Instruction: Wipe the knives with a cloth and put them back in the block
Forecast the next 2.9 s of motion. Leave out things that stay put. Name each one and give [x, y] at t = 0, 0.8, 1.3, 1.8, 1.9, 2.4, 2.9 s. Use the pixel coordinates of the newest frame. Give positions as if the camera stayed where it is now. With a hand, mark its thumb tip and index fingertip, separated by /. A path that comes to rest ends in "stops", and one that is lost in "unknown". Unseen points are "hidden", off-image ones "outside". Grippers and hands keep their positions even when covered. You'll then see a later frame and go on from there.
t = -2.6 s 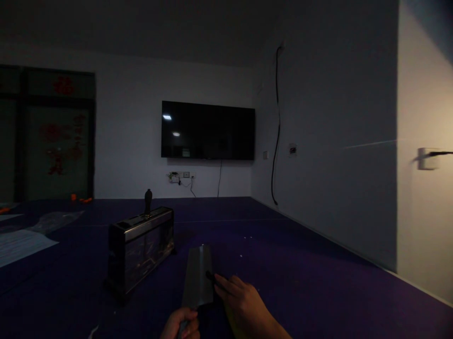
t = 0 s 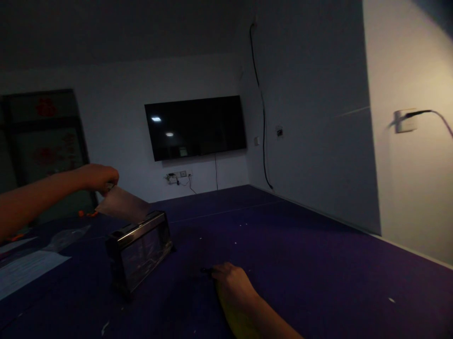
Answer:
steel cleaver with patterned handle: [119, 202] [123, 201] [136, 198] [155, 214] [157, 216] [157, 213] [157, 211]
yellow and black cloth: [231, 307] [232, 307] [226, 300] [222, 290] [221, 290] [222, 292] [226, 299]
left hand: [105, 187]/[114, 186] [107, 191]/[118, 187] [134, 182]/[137, 188] unknown

